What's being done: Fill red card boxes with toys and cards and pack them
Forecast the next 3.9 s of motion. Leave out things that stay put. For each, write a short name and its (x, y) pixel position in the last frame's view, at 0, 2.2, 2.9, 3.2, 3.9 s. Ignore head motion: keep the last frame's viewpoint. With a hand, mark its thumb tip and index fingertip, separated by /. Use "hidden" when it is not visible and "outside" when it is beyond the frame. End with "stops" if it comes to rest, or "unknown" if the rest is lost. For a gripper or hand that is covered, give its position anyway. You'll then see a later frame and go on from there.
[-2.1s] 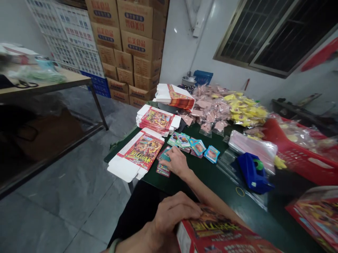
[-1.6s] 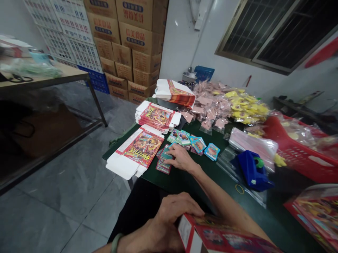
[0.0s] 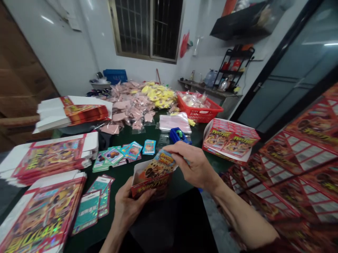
left hand: (152, 188)/(146, 184) (133, 182)/(131, 173) (143, 186)/(142, 180) (139, 182)/(140, 179) (146, 188)/(144, 185)
right hand: (173, 155)/(160, 154) (161, 169)/(161, 163) (166, 176)/(161, 170) (164, 173)/(161, 172) (170, 171)/(167, 162)

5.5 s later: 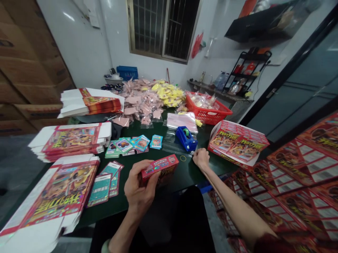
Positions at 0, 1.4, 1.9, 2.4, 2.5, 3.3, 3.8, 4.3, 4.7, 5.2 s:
red printed card box: (160, 171) (151, 175) (187, 177) (236, 141) (235, 139) (223, 144) stops
red printed card box: (57, 193) (57, 193) (57, 193) (57, 193) (57, 193) (57, 193) (52, 197) (32, 217) (130, 182) (150, 162)
left hand: (156, 173)/(150, 166) (125, 175)/(121, 168) (179, 173)/(178, 161) (234, 137)/(234, 128) (232, 134)/(233, 126) (213, 146)/(214, 139) (77, 207)/(65, 195) (49, 217)/outside (130, 186)/(133, 180) (145, 170)/(139, 158)
right hand: (193, 147)/(194, 148) (172, 173)/(179, 169) (208, 189)/(203, 175) (245, 149)/(246, 143) (242, 146)/(244, 141) unknown

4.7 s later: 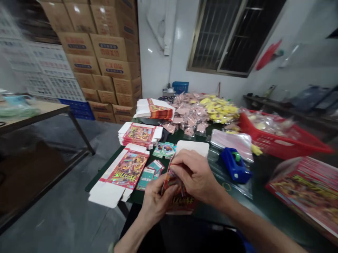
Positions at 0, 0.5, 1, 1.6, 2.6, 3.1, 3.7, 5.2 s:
red printed card box: (184, 183) (202, 172) (210, 167) (216, 167) (222, 181) (229, 190) (229, 190) (208, 169)
left hand: (178, 186)/(179, 182) (187, 177)/(183, 164) (184, 157)/(186, 153) (189, 160)/(194, 161) (199, 173)/(204, 173) (201, 185)/(207, 184) (206, 194)/(207, 186) (197, 177)/(198, 172)
right hand: (173, 165)/(173, 171) (210, 165)/(217, 157) (218, 162)/(218, 153) (220, 165)/(217, 162) (222, 176)/(219, 175) (228, 190)/(224, 190) (223, 196)/(234, 184) (254, 156)/(253, 155)

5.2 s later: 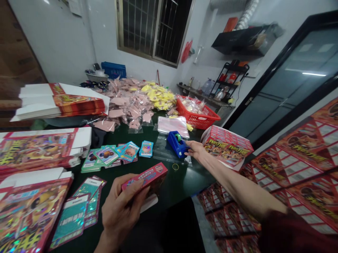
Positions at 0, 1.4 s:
left hand: (143, 185)/(142, 181) (146, 191)/(153, 180)
right hand: (189, 136)/(188, 136) (152, 188)/(156, 203)

